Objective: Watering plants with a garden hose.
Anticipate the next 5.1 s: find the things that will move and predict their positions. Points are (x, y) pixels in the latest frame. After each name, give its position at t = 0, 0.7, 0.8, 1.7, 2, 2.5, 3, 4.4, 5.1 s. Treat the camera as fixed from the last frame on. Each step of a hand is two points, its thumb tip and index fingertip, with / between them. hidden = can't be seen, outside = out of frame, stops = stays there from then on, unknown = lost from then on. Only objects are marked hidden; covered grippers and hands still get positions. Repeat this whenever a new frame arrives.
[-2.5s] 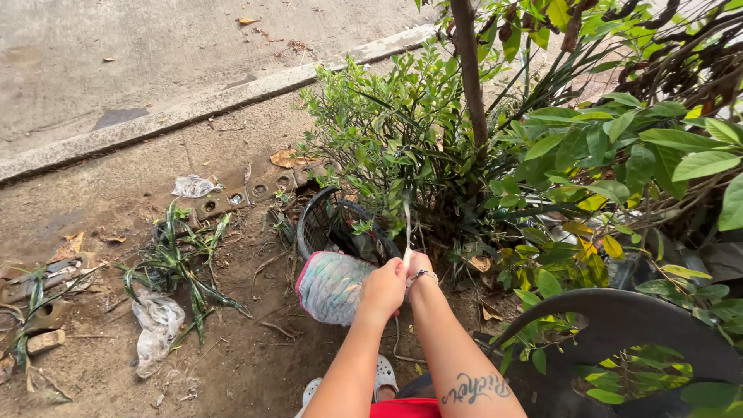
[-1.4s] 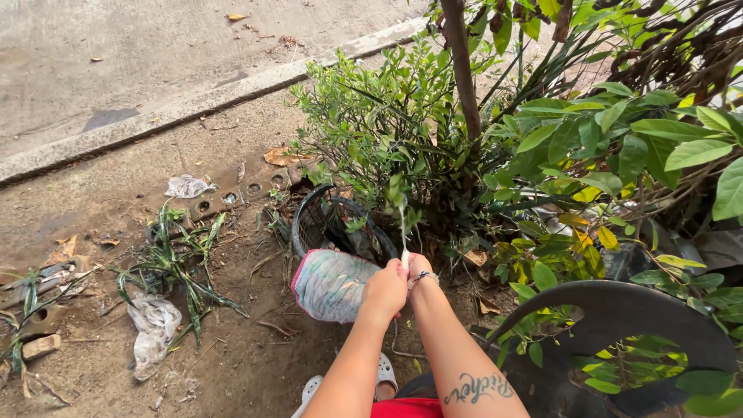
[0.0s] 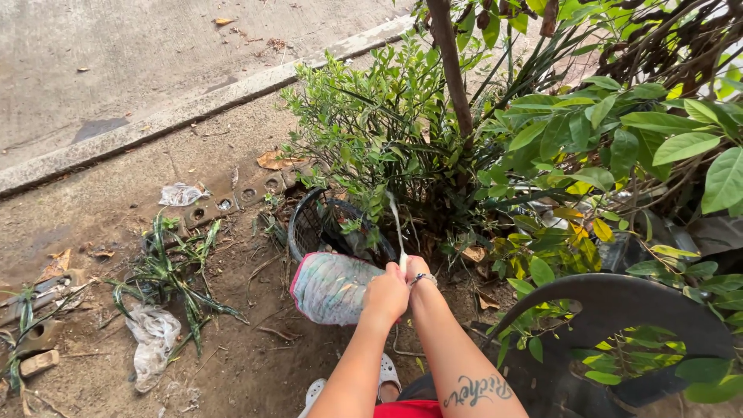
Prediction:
white garden hose: (403, 264) (403, 266) (405, 267) (443, 279) (445, 270) (444, 242) (437, 246) (445, 269) (433, 249)
left hand: (401, 271)/(394, 276) (400, 274)/(396, 279) (404, 275)/(398, 279) (439, 283)/(440, 286) (441, 275)/(440, 271) (441, 247)/(440, 241) (433, 257)/(431, 253) (443, 276)/(442, 279) (430, 258)/(429, 255)
right hand: (407, 256)/(402, 260) (405, 257)/(400, 261) (408, 260)/(403, 264) (446, 277)/(443, 277) (451, 264)/(450, 260) (453, 228)/(451, 226) (440, 235)/(441, 235) (449, 262)/(443, 263) (436, 238)/(438, 240)

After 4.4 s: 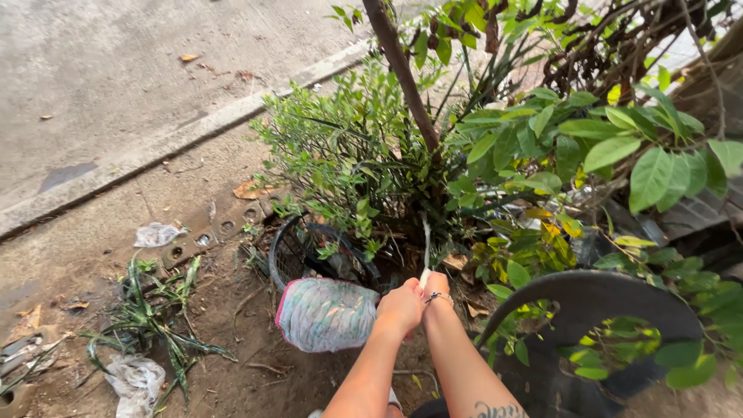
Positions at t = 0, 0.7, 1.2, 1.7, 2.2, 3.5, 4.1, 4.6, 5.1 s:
white garden hose: (424, 280) (410, 261) (416, 263) (408, 269) (413, 288) (400, 264) (423, 254) (429, 264) (429, 276)
left hand: (419, 287)/(418, 290) (404, 271)/(403, 268) (407, 275)/(409, 269) (400, 280)/(402, 279) (406, 294)/(409, 306) (388, 277)/(395, 274) (413, 268)/(414, 256) (421, 273)/(426, 275) (415, 278)/(419, 276)
right hand: (430, 272)/(424, 273) (414, 249)/(416, 251) (422, 251)/(422, 251) (412, 256)/(415, 257) (414, 278)/(409, 283) (410, 252)/(408, 253) (433, 245)/(431, 244) (438, 257)/(437, 256) (441, 273)/(440, 272)

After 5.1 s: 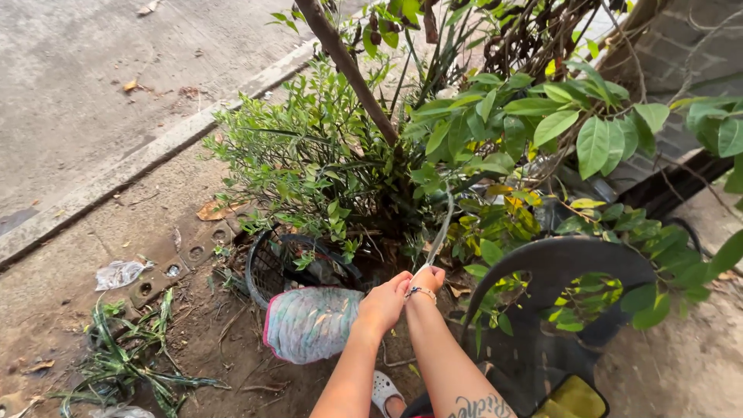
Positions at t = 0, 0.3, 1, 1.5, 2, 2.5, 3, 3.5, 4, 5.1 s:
white garden hose: (419, 273) (419, 274) (396, 272) (380, 272) (385, 285) (377, 282) (381, 281) (384, 272) (382, 253) (405, 275)
left hand: (406, 280)/(410, 277) (398, 282)/(404, 280) (379, 279)/(382, 267) (367, 277)/(376, 267) (373, 294)/(377, 276) (366, 288)/(371, 272) (369, 285)/(373, 272) (369, 273)/(374, 261) (372, 265)/(373, 244) (390, 292)/(397, 268)
right hand: (429, 267)/(428, 266) (430, 271)/(428, 273) (413, 264)/(414, 266) (394, 257)/(408, 261) (404, 270)/(414, 274) (395, 266)/(406, 271) (398, 267)/(408, 271) (401, 258)/(411, 261) (400, 236)/(410, 237) (425, 254)/(437, 255)

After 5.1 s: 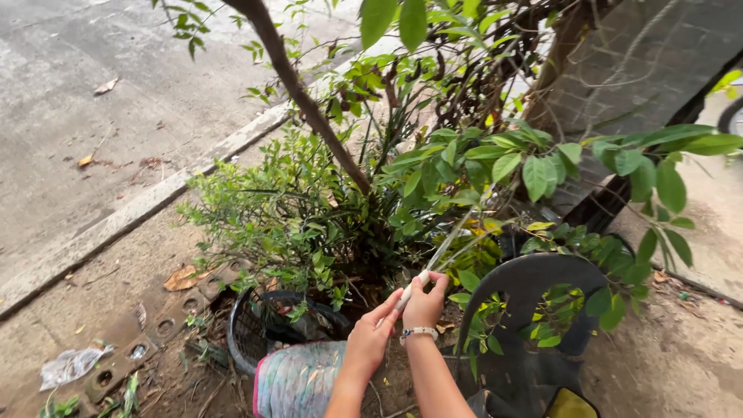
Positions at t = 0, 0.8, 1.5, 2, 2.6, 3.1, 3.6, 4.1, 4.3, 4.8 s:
white garden hose: (405, 297) (402, 295) (405, 296) (395, 316) (379, 300) (356, 312) (369, 310) (373, 312) stops
left hand: (396, 312)/(398, 290) (400, 314)/(398, 283) (402, 311)/(401, 287) (390, 320)/(388, 308) (374, 315)/(375, 292) (359, 317)/(359, 290) (372, 317)/(369, 287) (375, 321)/(372, 292) stops
right hand: (418, 277)/(429, 277) (419, 267)/(426, 266) (422, 273)/(429, 273) (412, 299)/(417, 300) (391, 277)/(394, 277) (368, 272)/(370, 269) (380, 268)/(383, 266) (383, 268)/(385, 267) (382, 269)/(384, 267) (384, 275)/(386, 271)

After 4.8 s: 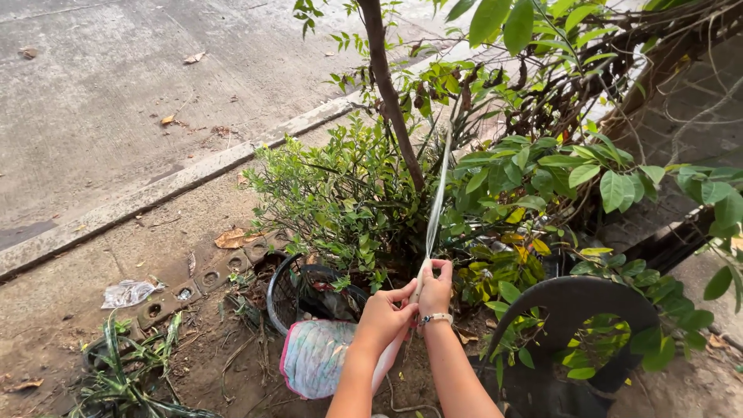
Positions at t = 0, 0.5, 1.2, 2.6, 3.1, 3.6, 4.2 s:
white garden hose: (413, 300) (413, 295) (404, 288) (400, 294) (406, 296) (406, 298) (368, 308)
left hand: (417, 307)/(416, 280) (417, 302)/(416, 274) (411, 287)/(411, 258) (403, 297)/(405, 268) (408, 300)/(412, 273) (410, 304)/(414, 276) (373, 312)/(373, 288)
right hand: (427, 266)/(429, 263) (428, 262)/(431, 259) (417, 252)/(420, 248) (412, 262)/(414, 260) (420, 263)/(423, 264) (419, 267)/(422, 268) (374, 280)/(376, 277)

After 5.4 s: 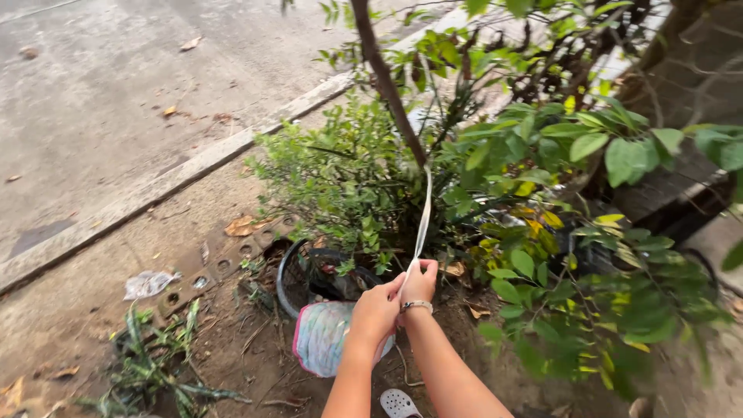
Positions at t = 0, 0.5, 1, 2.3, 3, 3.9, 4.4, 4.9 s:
white garden hose: (401, 293) (445, 293) (479, 300) (402, 410) hidden (646, 267) (652, 337) (669, 351)
left hand: (399, 291)/(403, 273) (448, 294)/(455, 269) (489, 297)/(498, 270) (468, 406)/(459, 416) (503, 318)/(493, 305) (676, 269)/(650, 267) (661, 320)/(622, 330) (679, 335)/(673, 352)
right hand: (417, 261)/(418, 264) (468, 262)/(468, 265) (496, 264)/(495, 266) (484, 313)/(482, 316) (489, 272)/(492, 275) (633, 239)/(631, 232) (665, 285)/(665, 275) (666, 298)/(660, 294)

